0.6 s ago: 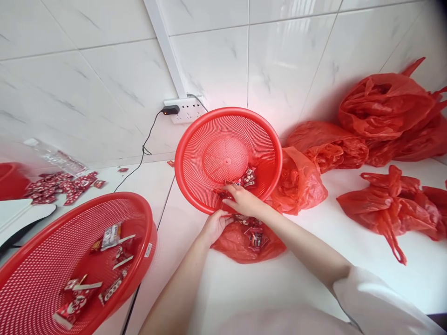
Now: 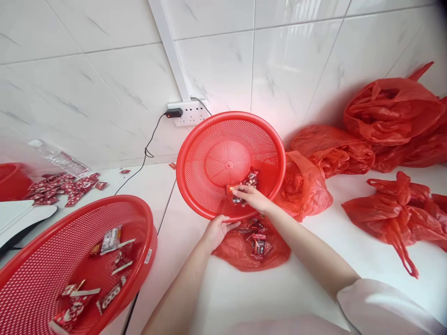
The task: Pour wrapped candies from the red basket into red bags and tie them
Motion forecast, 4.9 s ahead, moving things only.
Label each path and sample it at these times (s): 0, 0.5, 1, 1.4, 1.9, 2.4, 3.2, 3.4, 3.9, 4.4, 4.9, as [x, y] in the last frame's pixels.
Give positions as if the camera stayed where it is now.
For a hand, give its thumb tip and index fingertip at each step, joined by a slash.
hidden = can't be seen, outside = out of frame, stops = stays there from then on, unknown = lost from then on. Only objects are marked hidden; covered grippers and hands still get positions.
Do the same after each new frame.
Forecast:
small orange wrapped candy: [233, 191] [242, 192] [241, 241] [241, 241] [241, 241] [241, 241] hidden hidden hidden hidden hidden
red snack packet with black lettering: hidden hidden hidden [236, 188] [235, 189] [239, 190] [254, 238] stops
pink and white wrapped candy: hidden hidden hidden hidden hidden hidden [236, 199] [236, 203] [238, 224] stops
left hand: [230, 216]/[235, 207] [230, 216]/[236, 208] [230, 217]/[235, 212] [230, 217]/[235, 210] [231, 218]/[236, 213] [230, 217]/[236, 210] [230, 217]/[236, 210] [231, 217]/[236, 211] [229, 216]/[235, 212] [231, 218]/[231, 220] [228, 217]/[230, 214]
right hand: [231, 191]/[229, 195] [243, 192]/[241, 196] [239, 217]/[246, 219] [239, 209]/[249, 214] [238, 202]/[234, 184] [236, 195]/[234, 191] [237, 204]/[234, 195] [235, 203]/[233, 197] [237, 206]/[233, 212] [246, 199]/[243, 184] [247, 187]/[243, 177]

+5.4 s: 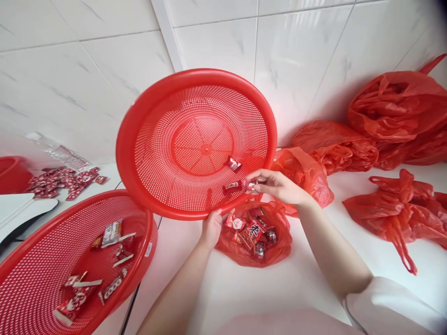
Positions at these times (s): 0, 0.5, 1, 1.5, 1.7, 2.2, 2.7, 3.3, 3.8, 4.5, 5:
round red plastic basket: [198, 145] [216, 146] [219, 149] [220, 151] [240, 152] [203, 148] [199, 134] [272, 94] [48, 272] outside outside
round red plastic basket: [77, 262] [77, 262] [77, 262] [77, 262] [77, 262] [77, 262] [77, 262] [93, 271] [147, 214] [185, 173] [185, 173]
small red and white candy bar: [232, 187] [237, 191] [245, 185] [249, 215] hidden hidden hidden hidden hidden hidden hidden
small dark red wrapped candy: [234, 165] [234, 165] [234, 165] [244, 173] [252, 177] [249, 206] [249, 215] stops
left hand: [222, 208]/[226, 203] [228, 211]/[228, 200] [226, 210]/[228, 202] [227, 210]/[230, 206] [233, 215]/[235, 211] [219, 206]/[223, 204] [210, 211]/[208, 200] [200, 208]/[188, 197] unknown
right hand: [255, 190]/[246, 182] [240, 195]/[234, 187] [245, 180]/[239, 179] [248, 180]/[247, 176] [250, 182]/[252, 173] [249, 206]/[246, 204] [259, 168]/[252, 168] [309, 148]/[301, 151] [224, 212]/[216, 220] [107, 294]/[108, 293] [232, 276]/[220, 277]

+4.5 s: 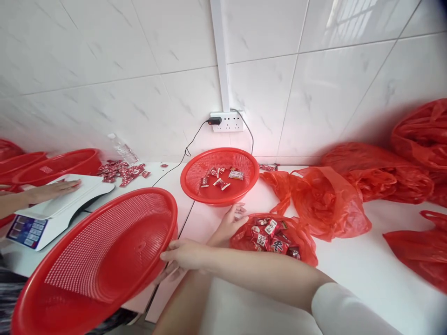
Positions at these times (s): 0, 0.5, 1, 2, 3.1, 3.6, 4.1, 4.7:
round red plastic basket: [101, 261] [140, 236] stops
red plastic bag of candies: [274, 241] [275, 239] [278, 244] [300, 218] [297, 237] [293, 227] [287, 208] [298, 224]
left hand: [248, 218]/[246, 207] [247, 228]/[241, 218] [234, 231]/[232, 237] [257, 186]/[254, 161] [304, 211]/[305, 208] [283, 188]/[278, 202] [273, 180]/[283, 184] [287, 197]/[300, 201]
right hand: [153, 260]/[151, 262] [256, 274]/[244, 273] [297, 239]/[304, 239] [338, 178]/[331, 172] [297, 199]/[284, 192] [295, 192]/[292, 190] [315, 215]/[313, 216] [295, 188]/[278, 185]

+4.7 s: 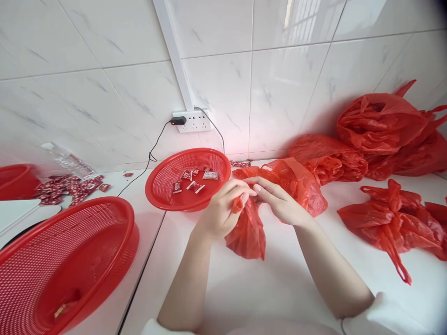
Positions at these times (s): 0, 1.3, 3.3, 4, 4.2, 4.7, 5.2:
red plastic bag of candies: [247, 228] [246, 218] [414, 197] stops
thin red plastic bag: [246, 173] [246, 173] [246, 173] [246, 173] [255, 181] [259, 194] [265, 202]
left hand: [247, 198]/[261, 199] [223, 199]/[216, 207] [220, 204]/[216, 203] [229, 208]/[224, 209] [230, 209]/[226, 209] [260, 206]/[262, 215] [240, 202]/[237, 203]
right hand: [255, 187]/[241, 185] [277, 173]/[283, 182] [425, 194]/[426, 192] [263, 182]/[261, 177] [266, 179]/[266, 171] [266, 184]/[259, 163] [288, 198]/[274, 175]

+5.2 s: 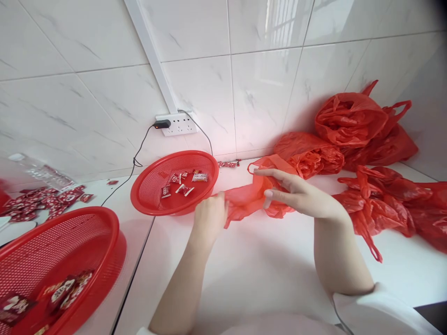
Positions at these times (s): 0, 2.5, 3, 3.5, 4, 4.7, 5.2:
thin red plastic bag: [244, 199] [234, 232] [230, 231] [231, 229] [232, 225] stops
left hand: [227, 202]/[224, 203] [221, 239]/[217, 239] [224, 242]/[216, 242] [215, 234]/[226, 223] [235, 236]/[227, 209] [234, 241]/[226, 214] [227, 224]/[227, 211]

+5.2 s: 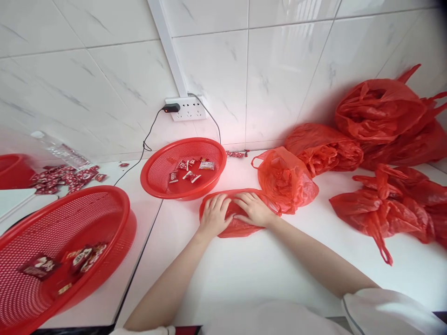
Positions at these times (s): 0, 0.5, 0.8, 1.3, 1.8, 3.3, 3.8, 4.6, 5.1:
round red plastic basket: [184, 168] [184, 168] [182, 169] [179, 152] [207, 149] [175, 150] [222, 155] [192, 155] [193, 154]
red snack packet with white ends: hidden hidden hidden [193, 159] [222, 175] [232, 220] stops
silver and orange snack packet: [207, 165] [207, 165] [207, 165] [207, 165] [207, 165] [207, 165] [238, 192] [242, 190] [240, 207]
left hand: [231, 212]/[232, 200] [227, 205]/[226, 194] [188, 187]/[206, 193] [203, 200]/[204, 196] [224, 207]/[219, 192] [206, 202]/[206, 195] [224, 208]/[225, 196] [209, 201]/[214, 196] [214, 204]/[217, 196]
right hand: [235, 218]/[231, 200] [235, 216]/[234, 195] [241, 209]/[235, 202] [234, 202]/[228, 194] [216, 199]/[217, 183] [237, 190]/[236, 189] [240, 195]/[237, 185] [241, 184]/[244, 190] [240, 197]/[235, 197]

